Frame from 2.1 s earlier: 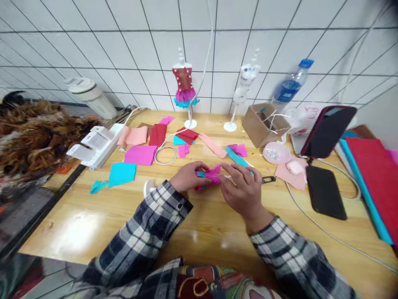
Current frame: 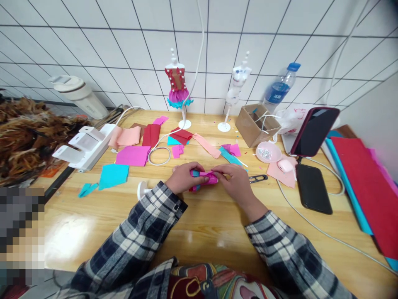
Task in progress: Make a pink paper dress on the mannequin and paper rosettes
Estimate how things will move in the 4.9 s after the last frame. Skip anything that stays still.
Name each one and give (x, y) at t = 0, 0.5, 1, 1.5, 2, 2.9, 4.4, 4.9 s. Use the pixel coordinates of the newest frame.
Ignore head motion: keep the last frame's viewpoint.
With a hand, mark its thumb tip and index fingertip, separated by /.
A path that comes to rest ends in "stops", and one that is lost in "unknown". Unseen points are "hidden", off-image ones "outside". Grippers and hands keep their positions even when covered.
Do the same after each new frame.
small mannequin with pink paper dress: (199, 179) (197, 179) (197, 179) (198, 179) (197, 175) (198, 174) (195, 183) (195, 186)
left hand: (209, 179)/(204, 173) (208, 178)/(206, 172) (208, 179)/(205, 176) (207, 188)/(210, 174) (205, 177)/(209, 172) (202, 176)/(204, 171) (199, 176)/(200, 176) (202, 172)/(200, 167)
right hand: (214, 173)/(211, 172) (216, 180)/(210, 177) (216, 182)/(213, 180) (218, 179)/(212, 177) (216, 180)/(212, 174) (214, 175)/(216, 171) (215, 180)/(217, 175) (215, 181)/(216, 177)

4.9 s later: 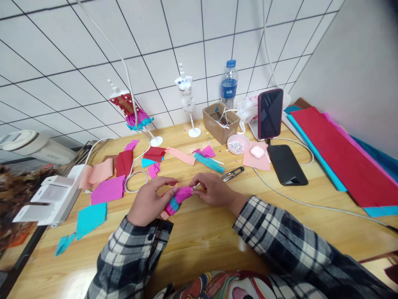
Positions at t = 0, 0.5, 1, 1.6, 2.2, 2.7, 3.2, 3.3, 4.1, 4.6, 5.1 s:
small mannequin with pink paper dress: (173, 204) (172, 205) (173, 205) (174, 208) (170, 203) (168, 204) (169, 204) (168, 204) (164, 212) stops
thin white tape roll: (136, 181) (136, 181) (136, 181) (136, 181) (136, 181) (136, 185) (102, 198) (119, 203) (176, 197) (176, 197) (176, 200)
left hand: (177, 188)/(175, 182) (173, 193)/(174, 194) (177, 187)/(177, 189) (179, 189)/(180, 189) (144, 191)/(142, 182) (134, 195)/(136, 194) (106, 218)/(104, 213) (122, 222)/(120, 216) (186, 211)/(189, 209) (189, 206)/(190, 201) (189, 207)/(190, 204)
right hand: (192, 192)/(193, 187) (192, 193)/(192, 188) (192, 194)/(192, 189) (193, 197)/(183, 195) (192, 196)/(188, 183) (193, 198)/(186, 179) (192, 202)/(184, 179) (191, 204)/(184, 178) (193, 215)/(193, 206) (192, 207)/(192, 204) (194, 208)/(191, 205)

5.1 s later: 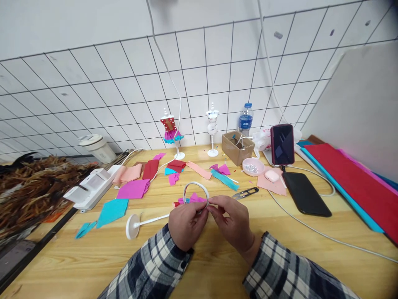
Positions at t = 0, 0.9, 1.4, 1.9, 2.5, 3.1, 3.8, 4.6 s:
thin white tape roll: (196, 197) (172, 183) (153, 192) (167, 196) stops
left hand: (206, 207)/(206, 205) (168, 187)/(170, 190) (162, 186)/(159, 186) (197, 214)/(199, 220) (198, 213)/(206, 209) (200, 215)/(206, 212) (199, 213)/(204, 215) (198, 215)/(202, 218)
right hand: (211, 207)/(209, 204) (213, 209)/(212, 215) (208, 208)/(209, 213) (208, 206)/(208, 210) (206, 211)/(201, 207) (206, 211)/(204, 212) (206, 212)/(202, 212) (205, 214)/(201, 214)

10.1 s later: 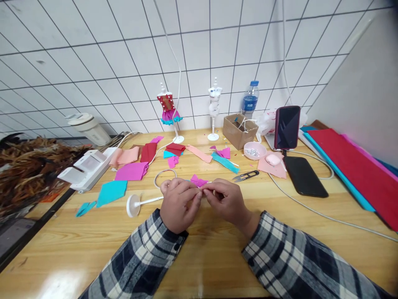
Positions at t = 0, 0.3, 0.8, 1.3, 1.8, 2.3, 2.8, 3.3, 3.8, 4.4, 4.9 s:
left hand: (200, 194)/(202, 198) (200, 192)/(201, 198) (198, 193)/(200, 199) (199, 197)/(202, 202) (199, 194)/(202, 199) (198, 194)/(201, 199) (199, 195)/(200, 201) (198, 195)/(200, 201) (200, 199)/(203, 204) (198, 197)/(201, 203) (196, 197)/(198, 205)
right hand: (205, 192)/(200, 192) (206, 193)/(200, 192) (203, 197)/(198, 194) (204, 195)/(201, 194) (204, 194)/(199, 192) (205, 197)/(198, 193) (203, 196)/(199, 193) (203, 196)/(201, 194) (200, 195)/(201, 196) stops

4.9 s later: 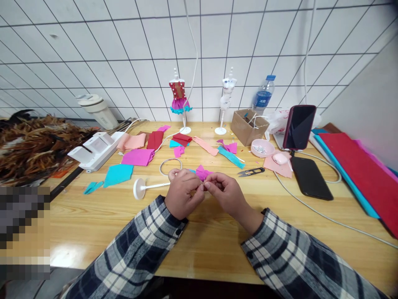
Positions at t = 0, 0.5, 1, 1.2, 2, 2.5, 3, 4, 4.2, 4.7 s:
short white strip of double-sided tape: (204, 182) (206, 179) (205, 177) (209, 178) (216, 173) (257, 114) (255, 117) hidden hidden hidden
left hand: (203, 184)/(203, 192) (207, 184)/(205, 185) (203, 184)/(204, 187) (204, 185)/(207, 189) (201, 186)/(202, 191) (198, 188)/(201, 193) (199, 190)/(202, 194) (199, 185)/(200, 189) (189, 160)/(191, 161) (192, 176)/(193, 172)
right hand: (205, 184)/(205, 186) (206, 181)/(205, 183) (207, 181)/(208, 184) (212, 175)/(213, 179) (220, 168)/(221, 172) (266, 112)/(270, 112) (262, 120)/(260, 117) (213, 180)/(210, 183) (210, 169)/(208, 170) (205, 171)/(202, 171)

